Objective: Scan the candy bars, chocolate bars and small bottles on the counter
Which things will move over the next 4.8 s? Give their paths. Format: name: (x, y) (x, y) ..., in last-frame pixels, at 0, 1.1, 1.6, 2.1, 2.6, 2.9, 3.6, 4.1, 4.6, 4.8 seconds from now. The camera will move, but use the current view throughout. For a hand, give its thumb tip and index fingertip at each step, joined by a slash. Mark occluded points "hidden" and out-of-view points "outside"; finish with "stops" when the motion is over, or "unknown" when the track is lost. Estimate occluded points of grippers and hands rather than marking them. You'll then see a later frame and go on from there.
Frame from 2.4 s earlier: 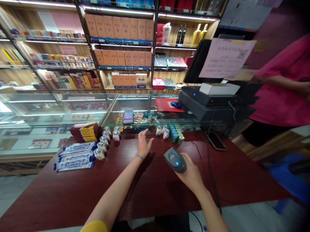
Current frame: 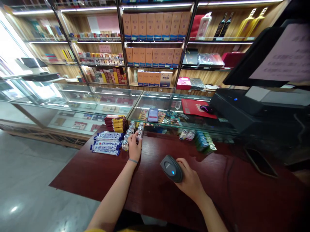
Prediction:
handheld barcode scanner: (171, 169) (194, 169) (213, 174) (220, 178) (210, 174) (183, 171) (173, 171) (172, 170) (187, 170) (196, 169)
small silver-capped bottle: (183, 135) (183, 135) (188, 133) (185, 134) (170, 143) (152, 146) (137, 140) stops
left hand: (140, 139)/(138, 132) (157, 143)/(158, 135) (189, 139)/(190, 129) (186, 137)/(185, 130) (169, 142)/(165, 134) (150, 145)/(149, 136) (140, 143)/(137, 137) (139, 144)/(138, 136) (146, 145)/(143, 139) (161, 149)/(161, 142)
right hand: (176, 175)/(174, 166) (197, 176)/(196, 166) (217, 182)/(215, 172) (223, 185)/(222, 175) (212, 180)/(211, 169) (189, 178)/(186, 166) (178, 175)/(175, 166) (177, 175)/(174, 165) (191, 177)/(189, 166) (201, 177)/(200, 166)

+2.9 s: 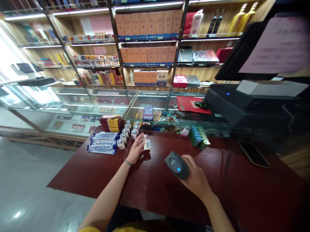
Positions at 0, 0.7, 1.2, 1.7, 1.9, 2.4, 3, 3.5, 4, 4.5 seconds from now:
handheld barcode scanner: (177, 166) (167, 166) (166, 165) (180, 164) (189, 163) (209, 168) (209, 168) (190, 167) (170, 169) (173, 168)
small silver-capped bottle: (147, 143) (133, 139) stops
small silver-capped bottle: (186, 131) (186, 131) (186, 131) (186, 131) (186, 131) (186, 132) (186, 132) (153, 143) (144, 143) (134, 142)
left hand: (145, 142)/(144, 134) (136, 141)/(132, 135) (134, 142)/(133, 135) (141, 143)/(137, 137) (156, 146)/(155, 139) (187, 138)/(187, 128) (187, 135)/(186, 129) (151, 140)/(151, 133) unknown
right hand: (182, 172)/(179, 160) (172, 170)/(168, 161) (171, 170)/(168, 161) (184, 171)/(182, 160) (193, 170)/(192, 160) (212, 174)/(213, 164) (212, 174)/(213, 164) (193, 173)/(192, 163) (175, 174)/(171, 165) (176, 173)/(174, 163)

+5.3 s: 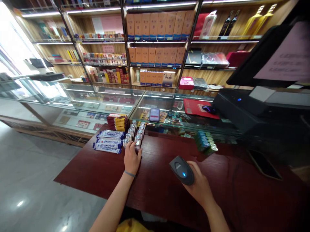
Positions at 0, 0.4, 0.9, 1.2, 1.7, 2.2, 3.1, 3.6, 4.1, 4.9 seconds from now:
handheld barcode scanner: (182, 170) (205, 174) (229, 186) (229, 186) (217, 181) (181, 177) (188, 176) (191, 176) (195, 174) (231, 179)
green and blue candy pack: (204, 146) (204, 146) (205, 144) (203, 150) (177, 146) (159, 145) (152, 130) (152, 127) stops
left hand: (140, 148)/(136, 142) (168, 152)/(168, 144) (202, 149)/(209, 141) (203, 152)/(206, 148) (176, 140)/(175, 137) (158, 139)/(160, 136) (155, 131)/(152, 126) (155, 127)/(151, 124) (157, 130)/(150, 124) (201, 148)/(205, 138)
right hand: (185, 176)/(183, 166) (208, 181)/(208, 171) (233, 195)/(232, 184) (232, 195)/(232, 184) (219, 188)/(220, 177) (189, 183)/(185, 173) (195, 181)/(191, 171) (198, 182)/(194, 170) (203, 182)/(198, 170) (234, 187)/(236, 179)

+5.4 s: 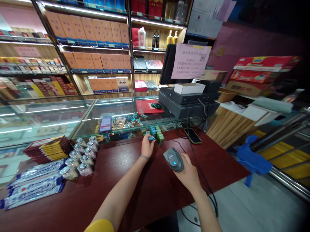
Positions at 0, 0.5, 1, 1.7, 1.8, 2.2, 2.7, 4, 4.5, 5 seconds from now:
handheld barcode scanner: (173, 160) (162, 162) (137, 176) (138, 175) (139, 175) (142, 173) (145, 170) (171, 163) (178, 164) (167, 164)
green and blue candy pack: (152, 139) (120, 150) (113, 152) (111, 150) (107, 148) (107, 142) stops
green and blue candy pack: (153, 131) (153, 131) (153, 131) (153, 131) (153, 131) (153, 131) (153, 131) (153, 131) (153, 135) (131, 143)
left hand: (154, 140)/(151, 137) (119, 149)/(119, 142) (113, 150)/(113, 144) (112, 150)/(108, 145) (110, 149)/(105, 145) (108, 144)/(104, 138) (108, 142)/(104, 137) (148, 139)/(145, 130) (153, 137)/(155, 133) (128, 141)/(127, 136)
right hand: (176, 165)/(176, 158) (164, 168)/(163, 159) (143, 179)/(139, 170) (145, 178)/(140, 169) (146, 177)/(141, 169) (148, 175)/(144, 168) (151, 173)/(146, 164) (174, 169)/(174, 166) (181, 169)/(180, 164) (170, 169)/(169, 163)

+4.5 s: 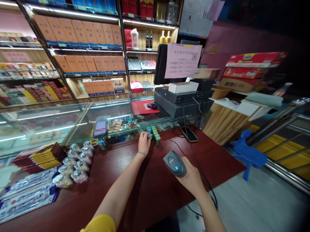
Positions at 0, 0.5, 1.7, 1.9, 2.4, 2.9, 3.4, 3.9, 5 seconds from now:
handheld barcode scanner: (174, 164) (164, 164) (125, 180) (126, 180) (133, 176) (137, 174) (143, 171) (164, 162) (164, 164)
green and blue candy pack: (150, 136) (127, 145) (105, 156) (106, 156) (102, 150) (102, 146) (105, 144) (100, 147) (100, 147)
green and blue candy pack: (149, 131) (149, 131) (149, 131) (149, 131) (149, 131) (149, 131) (149, 131) (149, 131) (136, 144)
left hand: (150, 138)/(151, 134) (124, 143)/(123, 139) (100, 153)/(103, 149) (101, 153)/(101, 148) (103, 151)/(100, 147) (103, 147)/(99, 142) (108, 146)/(102, 140) (144, 137)/(142, 130) (133, 142)/(133, 138)
right hand: (177, 169)/(176, 164) (167, 169)/(165, 164) (132, 182)/(128, 179) (132, 182)/(129, 178) (140, 179)/(135, 173) (144, 177)/(140, 172) (150, 175)/(146, 169) (168, 167)/(168, 164) (168, 169)/(167, 166)

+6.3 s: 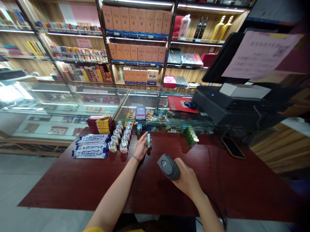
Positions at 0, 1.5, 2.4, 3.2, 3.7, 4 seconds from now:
handheld barcode scanner: (168, 167) (178, 166) (210, 167) stops
green and blue candy pack: (149, 140) (139, 132) stops
green and blue candy pack: (184, 130) (184, 130) (184, 130) (183, 129) (183, 129) (179, 135)
left hand: (148, 137)/(147, 132) (143, 133)/(137, 127) (185, 135)/(185, 128) (182, 130)/(181, 128) (184, 132)/(184, 129) (180, 136)/(179, 134)
right hand: (173, 173)/(173, 168) (184, 173)/(182, 166) (213, 174)/(213, 169) (216, 173)/(217, 169) (215, 176)/(216, 171) (213, 174)/(214, 170)

